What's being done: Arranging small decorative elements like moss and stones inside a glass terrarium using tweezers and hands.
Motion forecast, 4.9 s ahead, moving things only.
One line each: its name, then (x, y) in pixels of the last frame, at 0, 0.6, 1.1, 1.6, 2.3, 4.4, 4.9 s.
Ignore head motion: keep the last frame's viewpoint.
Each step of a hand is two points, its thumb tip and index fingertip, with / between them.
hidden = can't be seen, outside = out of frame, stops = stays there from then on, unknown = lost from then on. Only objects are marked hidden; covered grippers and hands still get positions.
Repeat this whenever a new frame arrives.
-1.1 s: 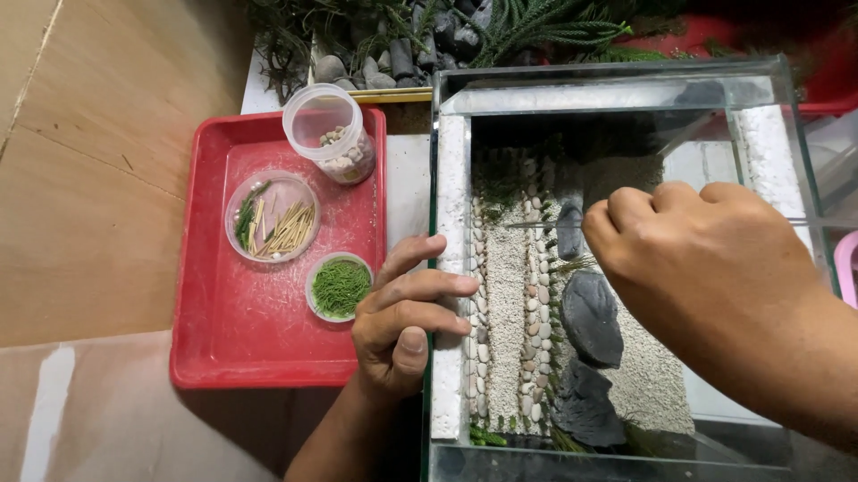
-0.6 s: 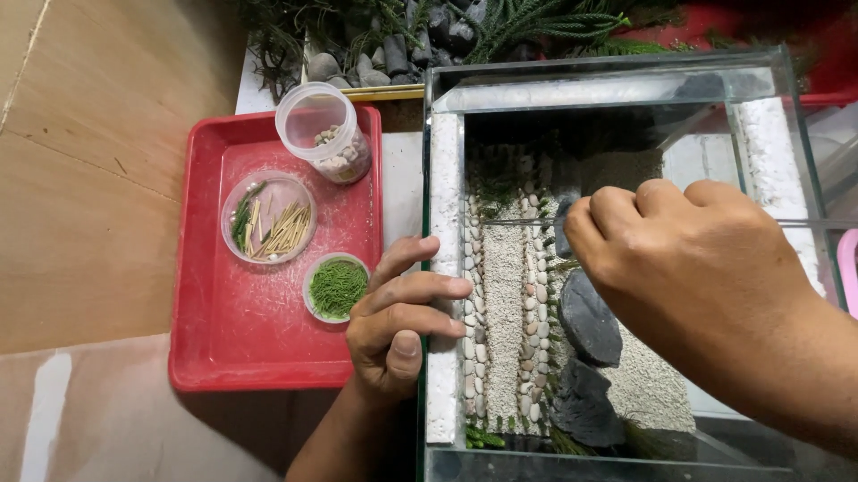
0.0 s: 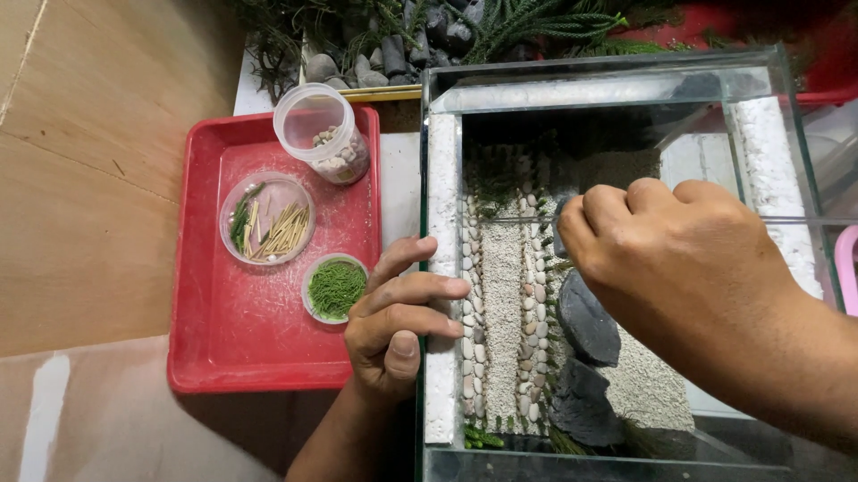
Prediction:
left hand: (408, 336)/(456, 332) (409, 334)/(456, 331) (409, 334)/(456, 330) (410, 334)/(457, 330) (407, 335)/(455, 330) (403, 327)/(455, 329) outside/(368, 366)
right hand: (633, 215)/(619, 249) (649, 209)/(631, 252) (637, 205)/(624, 248) (641, 208)/(626, 249) (630, 209)/(619, 243) unknown

